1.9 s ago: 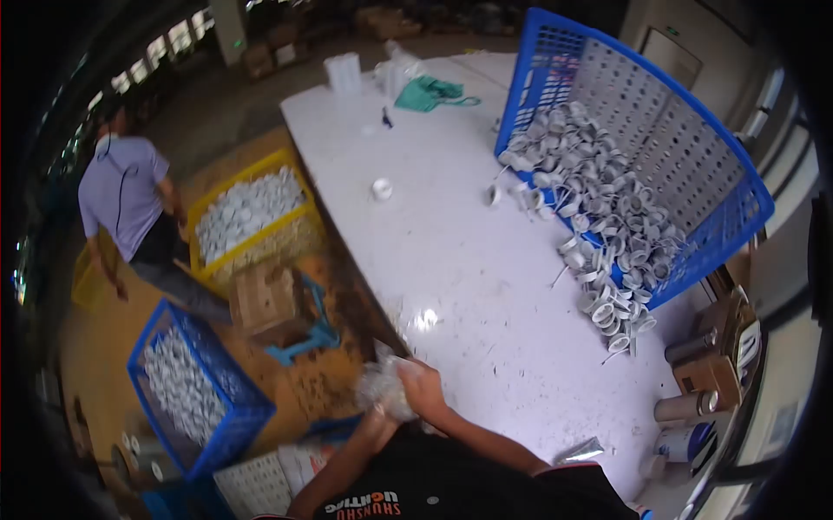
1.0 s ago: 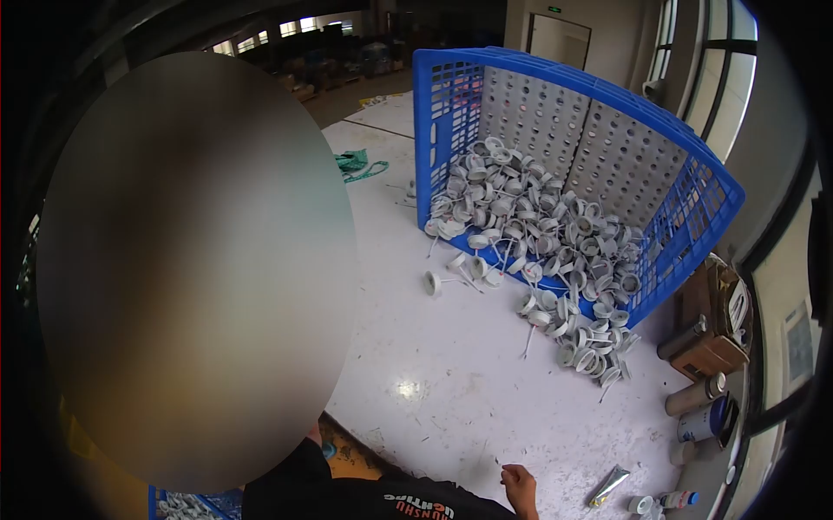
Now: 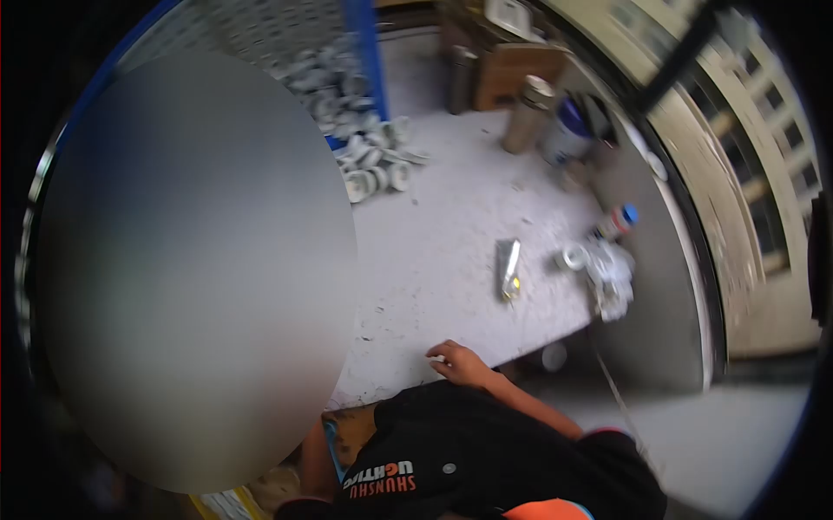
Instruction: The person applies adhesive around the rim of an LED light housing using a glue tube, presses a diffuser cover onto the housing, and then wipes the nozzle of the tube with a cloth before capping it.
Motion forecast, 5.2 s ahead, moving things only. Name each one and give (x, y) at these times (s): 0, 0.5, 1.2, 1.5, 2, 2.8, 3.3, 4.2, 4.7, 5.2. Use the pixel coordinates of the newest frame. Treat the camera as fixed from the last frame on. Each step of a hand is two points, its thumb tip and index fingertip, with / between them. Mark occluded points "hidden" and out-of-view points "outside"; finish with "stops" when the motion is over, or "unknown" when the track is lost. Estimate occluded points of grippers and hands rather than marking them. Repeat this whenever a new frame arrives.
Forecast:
silver and yellow glue tube: (509, 270) (509, 270) (505, 266) (540, 253) (676, 255) (697, 271) (587, 259) (544, 282) (557, 300) (570, 254)
crumpled white cloth: (609, 277) (609, 277) (609, 277) (609, 277) (609, 277) (633, 281) (479, 258) (460, 299) stops
small thin wire pin: (436, 359) (475, 309) hidden hidden hidden hidden hidden hidden hidden hidden
left hand: (296, 367)/(292, 357) (481, 306)/(480, 296) (505, 282)/(498, 275) (538, 271)/(531, 256) (600, 277)/(595, 281) (633, 273)/(627, 264) (518, 297)/(508, 296) (474, 310)/(468, 300) (480, 321)/(478, 309) (458, 320)/(452, 311)
right hand: (432, 365)/(428, 357) (545, 281)/(540, 278) (512, 274)/(515, 262) (543, 256)/(536, 263) (681, 255)/(673, 241) (701, 276)/(695, 256) (589, 265)/(571, 249) (518, 299)/(523, 274) (546, 307)/(531, 292) (561, 272)/(555, 243)

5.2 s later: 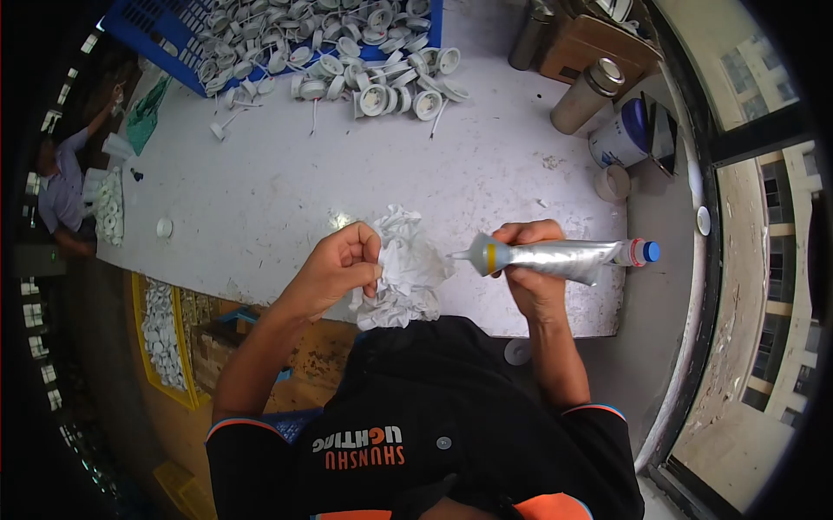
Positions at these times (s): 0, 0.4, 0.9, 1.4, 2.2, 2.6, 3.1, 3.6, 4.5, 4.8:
silver and yellow glue tube: (540, 257) (520, 253) (503, 264) (496, 278) (484, 308) (486, 314) (487, 371) (483, 357) (519, 273) (460, 291)
crumpled white cloth: (402, 268) (402, 268) (402, 268) (402, 268) (402, 268) (402, 268) (402, 268) (403, 299) (387, 239) (387, 239)
small thin wire pin: hidden hidden hidden (379, 265) (402, 284) (400, 289) (395, 307) hidden hidden hidden
left hand: (379, 270)/(375, 258) (404, 253)/(405, 236) (368, 293)/(363, 288) (382, 265)/(380, 262) (398, 288)/(398, 280) (403, 295)/(404, 277) (402, 315)/(409, 298) (393, 300)/(405, 266) (433, 286)/(425, 241) (441, 274)/(469, 252)
right hand: (511, 274)/(523, 235) (491, 262)/(500, 232) (492, 279)/(489, 242) (486, 300)/(484, 256) (462, 331)/(465, 295) (465, 335)/(460, 307) (478, 370)/(464, 368) (469, 359)/(461, 354) (495, 280)/(505, 239) (434, 298)/(461, 255)

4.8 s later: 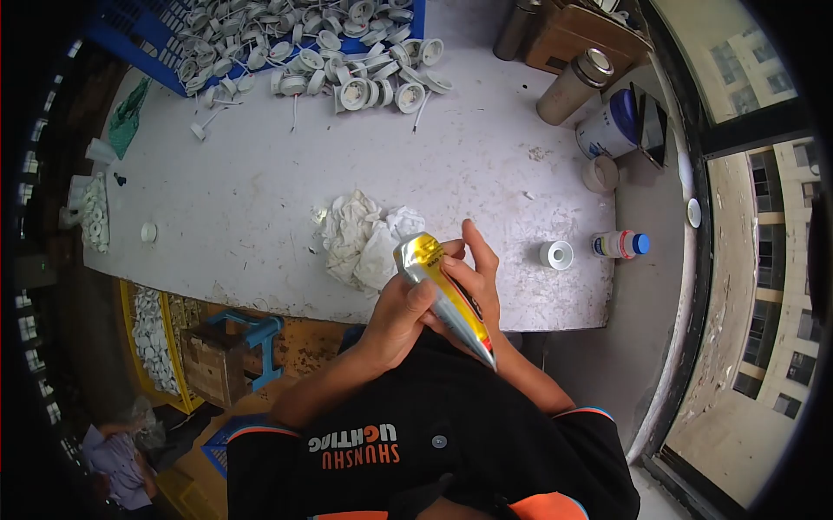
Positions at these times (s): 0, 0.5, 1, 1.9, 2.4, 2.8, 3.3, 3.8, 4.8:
silver and yellow glue tube: (445, 295) (401, 289) (396, 290) (412, 281) (373, 276) (406, 268) (412, 277) (411, 311) (415, 334)
small white nozzle cap: (528, 195) (528, 195) (528, 195) (528, 195) (528, 195) (519, 203) (497, 221) (455, 252) (456, 260)
left hand: (425, 280)/(454, 253) (428, 282)/(419, 268) (397, 267)/(413, 260) (407, 292)/(421, 239) (346, 258)/(382, 234) (433, 270)/(421, 239) (445, 294)/(426, 253) (440, 315)/(433, 268) (416, 317)/(459, 314)
right hand: (419, 302)/(445, 258) (433, 339)/(449, 260) (408, 328)/(426, 271) (421, 320)/(419, 288) (505, 233)/(498, 227) (535, 198)/(541, 189) (496, 224)/(497, 214) (458, 261)/(445, 248) (458, 259)/(448, 265)

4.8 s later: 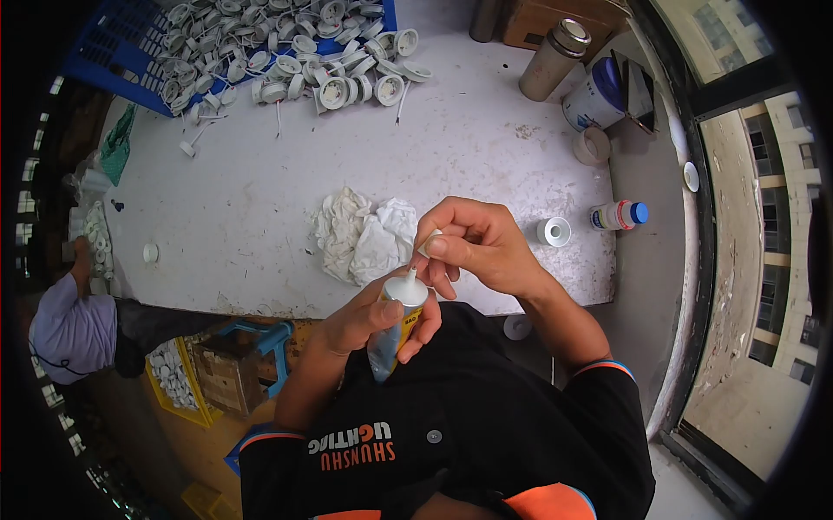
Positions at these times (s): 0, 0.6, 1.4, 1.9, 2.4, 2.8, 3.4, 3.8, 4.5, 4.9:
silver and yellow glue tube: (396, 321) (394, 320) (407, 318) (406, 299) (403, 299) (377, 252) (384, 250) (395, 256) (413, 251) (421, 267)
small white nozzle cap: (429, 242) (429, 241) (434, 271) (422, 263) (415, 262) (338, 210) (356, 207) (357, 221) (397, 200) (404, 204)
left hand: (390, 303)/(442, 298) (400, 303)/(440, 290) (437, 314)/(443, 280) (439, 317)/(421, 266) (436, 311)/(418, 274) (379, 239)/(362, 202) (394, 238)/(392, 210) (405, 255)/(407, 226) (362, 257)/(328, 214) (361, 250)/(358, 237)
right hand: (432, 241)/(424, 249) (430, 237)/(424, 247) (430, 286)/(428, 272) (426, 268)/(413, 258) (413, 277)/(405, 264) (388, 299)/(389, 242) (383, 294)/(388, 259) (391, 291)/(397, 221) (410, 260)/(392, 255) (425, 261)/(385, 261)

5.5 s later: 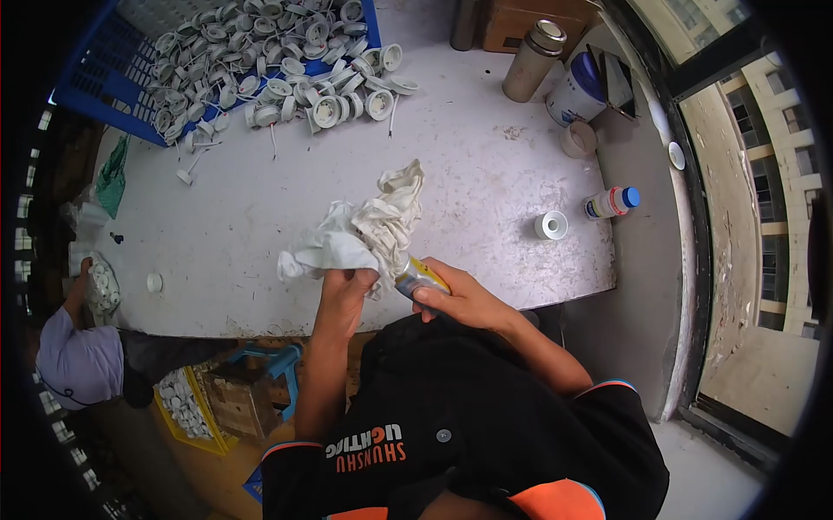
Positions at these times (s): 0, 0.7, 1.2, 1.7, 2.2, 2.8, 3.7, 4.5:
silver and yellow glue tube: (419, 281) (532, 264) (581, 239) (586, 241) (581, 249) (581, 249) (581, 249) hidden
crumpled white cloth: (364, 234) (444, 209) (528, 177) (566, 121) (554, 135) (546, 137) stops
small white nozzle cap: (474, 220) (532, 232) (581, 215) (581, 207) (573, 211) (573, 211) hidden hidden
white cone-shaped light housing: (552, 225) (552, 225) (552, 225) (552, 225) (552, 225) (552, 225) (546, 226) (457, 197)
left hand: (368, 258)/(364, 231) (417, 211)/(424, 198) (528, 188)/(516, 179) (578, 139)/(566, 133) (559, 171)/(562, 150) (418, 255)/(408, 244) (366, 301)/(366, 296) (265, 338)/(265, 333)
right hand: (418, 289)/(406, 280) (548, 272)/(542, 267) (593, 248)/(602, 238) (601, 261)/(618, 245) (765, 323)/(770, 326) (739, 335)/(746, 334) (549, 221)/(545, 211) (461, 193)/(460, 186)

